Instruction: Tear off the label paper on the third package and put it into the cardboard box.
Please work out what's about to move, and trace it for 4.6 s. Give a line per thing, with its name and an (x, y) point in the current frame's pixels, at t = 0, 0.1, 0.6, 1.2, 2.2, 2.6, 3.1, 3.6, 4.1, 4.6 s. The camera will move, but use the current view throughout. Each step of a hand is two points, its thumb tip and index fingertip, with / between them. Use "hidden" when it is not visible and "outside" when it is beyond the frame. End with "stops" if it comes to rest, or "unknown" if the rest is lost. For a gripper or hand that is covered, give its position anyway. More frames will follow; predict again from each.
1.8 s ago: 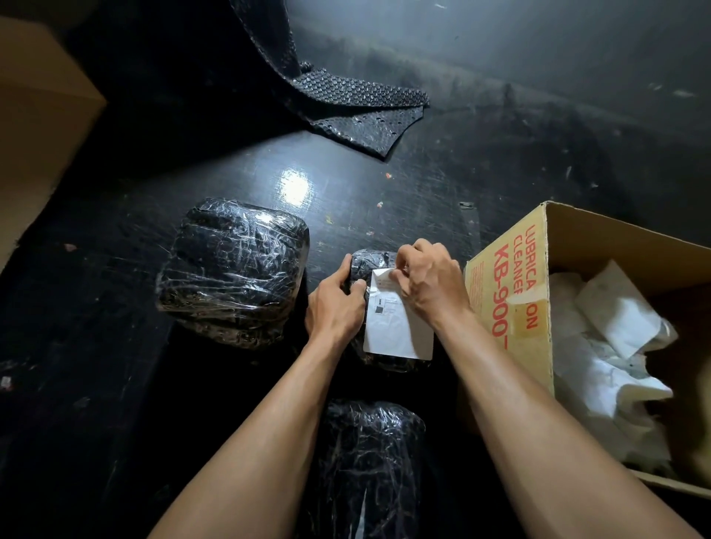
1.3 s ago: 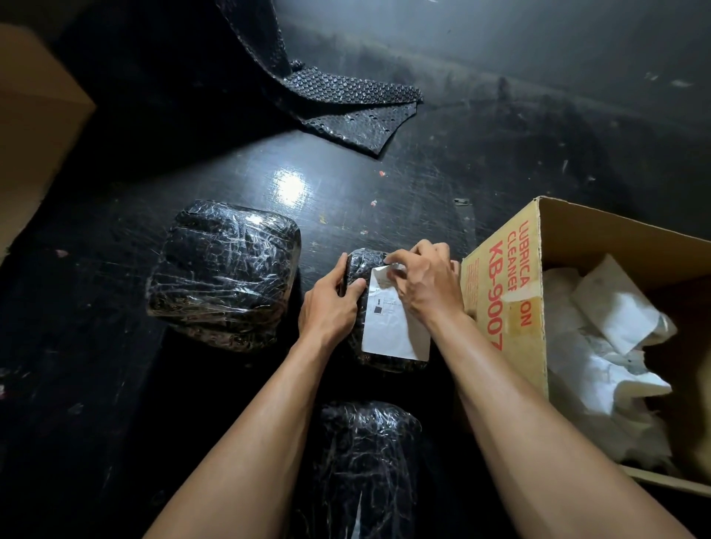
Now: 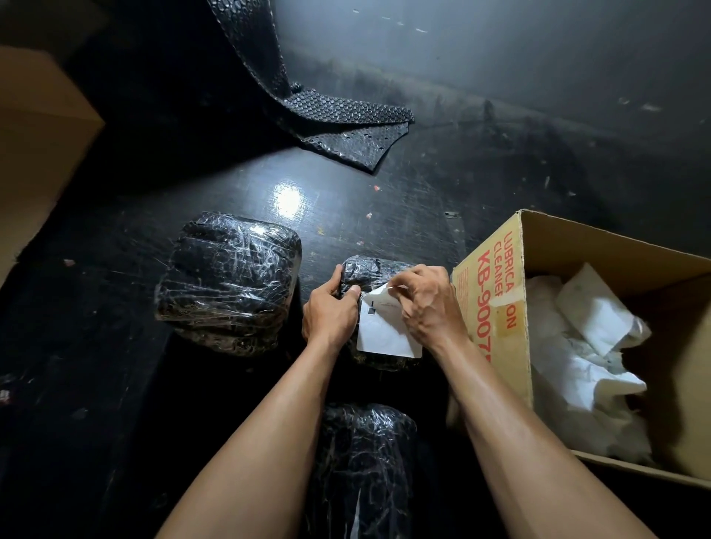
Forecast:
white paper shipping label: (388, 323) (388, 323) (390, 323) (393, 328) (398, 339) (399, 334) (404, 336) (405, 343) (408, 349) (413, 350)
left hand: (358, 284)/(339, 263) (357, 283)/(339, 262) (356, 283)/(338, 263) (380, 289)/(344, 262) (379, 285)/(344, 260) (377, 286)/(342, 265) (374, 291)/(344, 265) stops
right hand: (393, 287)/(389, 287) (394, 287)/(390, 288) (401, 288)/(396, 288) (409, 292)/(395, 291) (434, 314)/(412, 307) (421, 303)/(411, 288) (437, 308)/(424, 282) (431, 327)/(427, 324) (433, 333)/(424, 328) (440, 332)/(431, 324)

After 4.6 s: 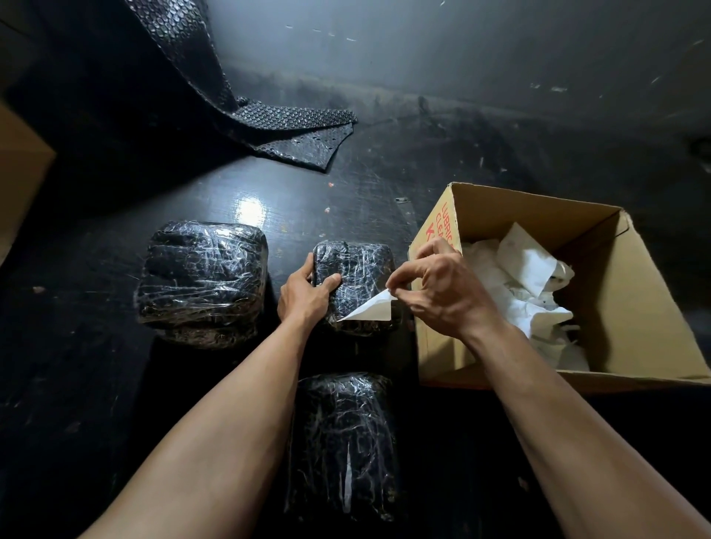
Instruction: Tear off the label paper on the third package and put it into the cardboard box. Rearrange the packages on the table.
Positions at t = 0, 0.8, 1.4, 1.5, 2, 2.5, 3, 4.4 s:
white paper shipping label: (373, 308) (370, 295) (393, 238) (411, 230) (552, 241) (552, 304) (509, 268) hidden
left hand: (339, 273)/(309, 252) (340, 288)/(311, 261) (341, 290)/(310, 263) (342, 293)/(310, 269) (445, 276)/(420, 248) (491, 295)/(479, 254) (489, 296)/(481, 253) (411, 302)/(393, 278)
right hand: (393, 288)/(385, 284) (370, 260)/(370, 262) (420, 189)/(422, 188) (442, 184)/(445, 184) (618, 199)/(611, 199) (579, 279)/(583, 286) (529, 259)/(545, 254) (465, 272)/(472, 257)

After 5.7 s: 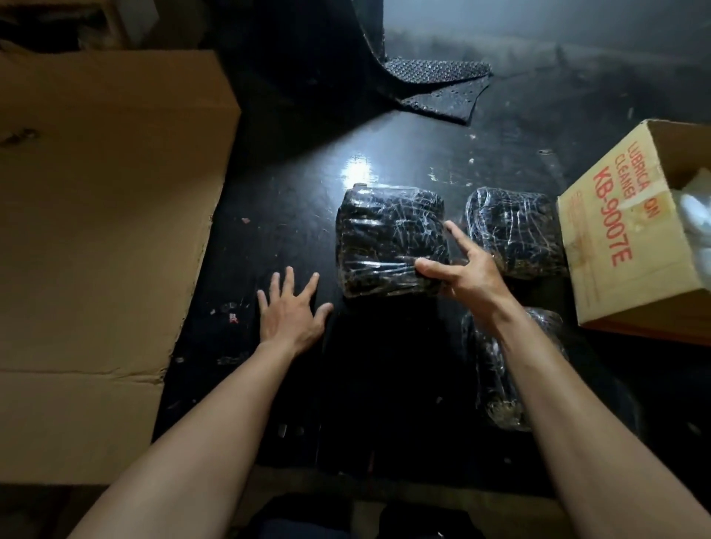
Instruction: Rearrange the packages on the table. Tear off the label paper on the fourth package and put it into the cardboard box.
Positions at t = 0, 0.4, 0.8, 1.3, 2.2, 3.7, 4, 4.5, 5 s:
black plastic-wrapped package: (391, 240) (380, 330) (380, 335) stops
left hand: (329, 302)/(315, 272) (316, 301)/(309, 273) (320, 307)/(309, 278) (321, 309)/(309, 280) (358, 196)/(352, 177) (364, 190)/(361, 177) (364, 192)/(361, 177) (370, 201)/(357, 177) (371, 201)/(357, 177)
right hand: (412, 265)/(439, 220) (399, 357)/(427, 307) (401, 357)/(433, 318) (403, 356)/(431, 318) (393, 192)/(396, 183) (400, 196)/(395, 194) (401, 203)/(396, 203) stops

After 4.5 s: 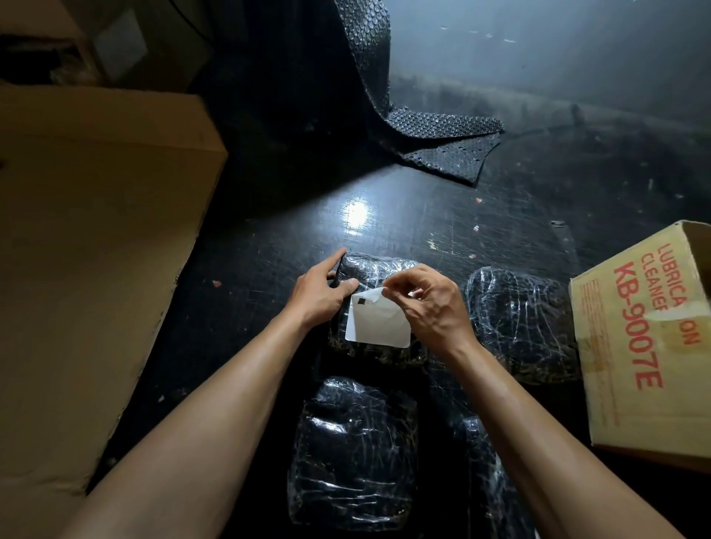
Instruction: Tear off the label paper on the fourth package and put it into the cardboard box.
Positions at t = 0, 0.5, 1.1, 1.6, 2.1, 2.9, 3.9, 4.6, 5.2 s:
white paper shipping label: (379, 319) (377, 322) (379, 319) (378, 323) (381, 330) (374, 336) (398, 337) (575, 359) outside
left hand: (357, 279)/(345, 246) (358, 278)/(345, 246) (355, 292)/(341, 256) (355, 291)/(341, 258) (354, 297)/(338, 264) (354, 302)/(337, 269) (352, 313)/(333, 276) (441, 293)/(423, 260) outside/(701, 317)
right hand: (384, 290)/(385, 287) (387, 296)/(384, 294) (395, 291)/(389, 279) (395, 296)/(392, 289) (400, 307)/(398, 301) (398, 328)/(395, 323) (426, 310)/(425, 301) (611, 318)/(616, 317) outside

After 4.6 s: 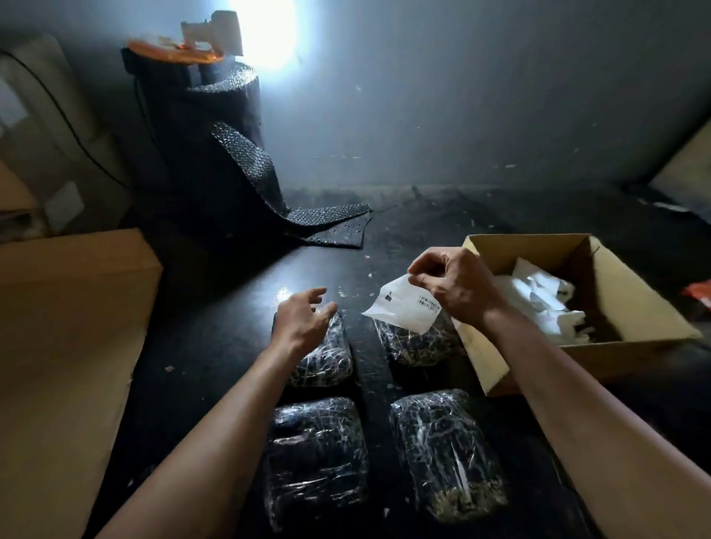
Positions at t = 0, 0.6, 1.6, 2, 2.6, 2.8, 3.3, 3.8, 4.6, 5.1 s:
white paper shipping label: (404, 304) (583, 277) (577, 297) (577, 299) (579, 288) (589, 295) (603, 289) (605, 290) (607, 293) (609, 302)
left hand: (339, 303)/(326, 289) (501, 285)/(481, 277) (517, 299)/(497, 278) stops
right hand: (410, 278)/(410, 276) (577, 248)/(575, 246) (576, 275)/(576, 273) (575, 277)/(577, 276) (574, 279)/(577, 274) (581, 277)/(586, 272) (613, 266)/(605, 262) (609, 281)/(615, 281) (615, 285)/(625, 283) (616, 276)/(619, 271)

